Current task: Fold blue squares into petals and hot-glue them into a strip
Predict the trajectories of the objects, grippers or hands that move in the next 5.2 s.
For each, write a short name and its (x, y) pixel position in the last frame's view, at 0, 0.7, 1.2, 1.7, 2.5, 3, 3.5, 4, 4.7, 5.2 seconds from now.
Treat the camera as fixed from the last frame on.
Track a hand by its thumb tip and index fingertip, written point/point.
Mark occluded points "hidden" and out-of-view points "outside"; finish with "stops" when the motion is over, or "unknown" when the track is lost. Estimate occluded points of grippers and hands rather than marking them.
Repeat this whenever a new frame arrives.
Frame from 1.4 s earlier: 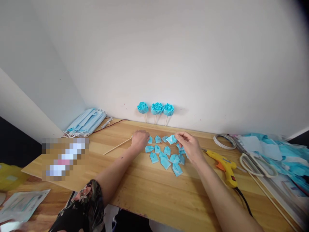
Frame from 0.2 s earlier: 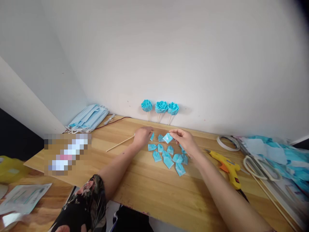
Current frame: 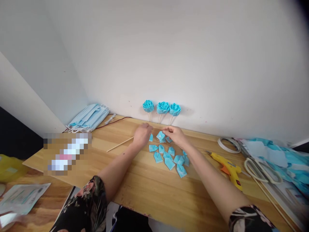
folded blue petal: (161, 136) (158, 139) (158, 137) (159, 141) (164, 141) stops
folded blue petal: (163, 140) (163, 140) (164, 141) (166, 142) (171, 136) (166, 137) (168, 134) (172, 142) stops
folded blue petal: (168, 139) (168, 139) (170, 139) (172, 139) (179, 140) (179, 140) (179, 140) (180, 140) (175, 135) (168, 136)
left hand: (150, 131)/(152, 130) (149, 133)/(154, 131) (158, 142)/(160, 143) (157, 140)/(161, 141) (160, 141)/(163, 140) (164, 138)/(163, 139) (163, 135)/(164, 136) (159, 136)/(164, 135) (164, 136)/(166, 135) (166, 140)/(164, 143)
right hand: (163, 131)/(161, 131) (167, 131)/(163, 130) (165, 140)/(163, 138) (171, 134)/(167, 133) (176, 132)/(172, 126) (169, 132)/(165, 125) (172, 131)/(169, 131) (178, 133)/(175, 132) (175, 132)/(175, 131) (172, 129)/(169, 132)

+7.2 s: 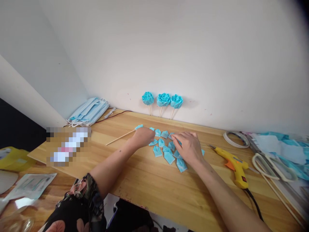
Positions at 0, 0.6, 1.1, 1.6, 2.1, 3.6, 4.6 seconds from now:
folded blue petal: (152, 143) (154, 132) (160, 134) stops
folded blue petal: (161, 143) (161, 143) (161, 143) (161, 143) (161, 142) (168, 132) (166, 133)
left hand: (151, 138)/(151, 140) (160, 137)/(159, 138) (159, 123)/(158, 128) (158, 130)/(158, 133) (159, 129)/(157, 133) (166, 134)/(166, 136) (168, 134)/(165, 135)
right hand: (173, 137)/(171, 138) (167, 137)/(164, 137) (190, 129)/(192, 135) (168, 137)/(165, 139) (166, 140)/(165, 143) (170, 132)/(168, 124) (169, 135)/(165, 126)

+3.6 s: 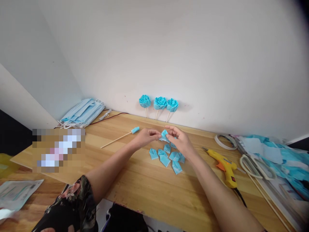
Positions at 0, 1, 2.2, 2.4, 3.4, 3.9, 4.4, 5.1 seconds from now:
folded blue petal: (165, 135) (163, 135) (163, 133) (164, 132) (185, 135) (186, 141) (178, 137) (178, 137)
left hand: (163, 136)/(162, 138) (164, 137)/(161, 138) (162, 130)/(160, 134) (163, 131)/(161, 130) (161, 132)/(160, 131) (157, 128)/(156, 131) (140, 113)/(142, 118) (145, 128)/(143, 131)
right hand: (166, 135)/(164, 127) (165, 137)/(162, 128) (165, 137)/(162, 125) (166, 135)/(164, 124) (188, 130)/(188, 135) (188, 134)/(183, 134) (180, 141)/(177, 139) (182, 141)/(180, 140)

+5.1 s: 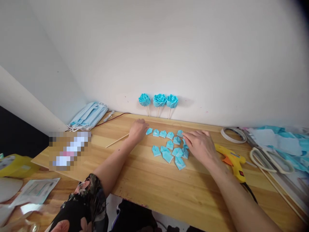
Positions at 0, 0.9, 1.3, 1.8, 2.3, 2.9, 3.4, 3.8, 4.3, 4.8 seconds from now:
folded blue petal: (149, 131) (151, 131) (157, 131) (170, 141) (172, 139) (148, 141) (148, 141) (148, 141) (148, 141) hidden
folded blue petal: (156, 151) (156, 151) (156, 151) (156, 151) (156, 151) (156, 151) (161, 147) (210, 142) (152, 145) (152, 146)
left hand: (146, 126)/(145, 130) (149, 132)/(148, 133) (156, 129)/(154, 132) (166, 133)/(167, 137) (160, 126)/(161, 131) (149, 117)/(153, 121) (152, 121)/(156, 125) (156, 125)/(156, 131) (154, 125)/(155, 130) (151, 144)/(152, 142)
right hand: (185, 136)/(182, 136) (185, 136)/(182, 137) (183, 136)/(179, 136) (176, 142)/(175, 143) (181, 139)/(179, 141) (157, 137)/(155, 138) (162, 144)/(164, 144) (197, 131)/(192, 133) (155, 142)/(153, 137) (157, 142)/(156, 139)

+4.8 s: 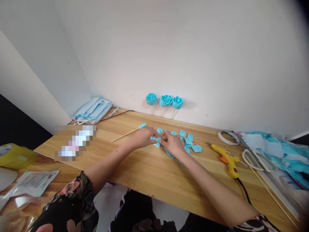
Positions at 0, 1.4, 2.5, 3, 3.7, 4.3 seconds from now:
folded blue petal: (157, 142) (163, 138) stops
folded blue petal: hidden (171, 156) (179, 141) (181, 146) (181, 140) (175, 144)
left hand: (156, 141)/(157, 139) (153, 135)/(154, 132) (176, 143)/(172, 145) (178, 145)/(174, 148) (178, 141)/(174, 143) (164, 124)/(163, 129)
right hand: (161, 139)/(160, 136) (173, 154)/(171, 155) (189, 138)/(183, 136) (186, 144)/(180, 138) (184, 142)/(184, 144) (181, 142)/(178, 144)

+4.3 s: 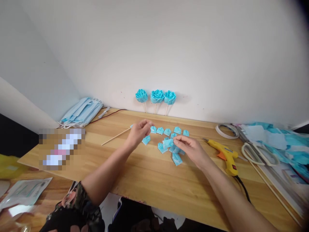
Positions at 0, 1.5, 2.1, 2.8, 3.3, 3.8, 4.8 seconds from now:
folded blue petal: (168, 143) (160, 146) (174, 139) (171, 151) (159, 151) (157, 150) (159, 152)
left hand: (153, 123)/(153, 128) (157, 133)/(157, 137) (158, 133)/(157, 138) (170, 148)/(163, 152) (157, 128)/(158, 134) (157, 143)/(158, 145) (157, 142)/(158, 146)
right hand: (173, 141)/(171, 144) (164, 147)/(164, 145) (178, 137)/(175, 134) (173, 144)/(169, 144) (162, 145)/(161, 144) (162, 143)/(161, 145) (177, 161)/(181, 162)

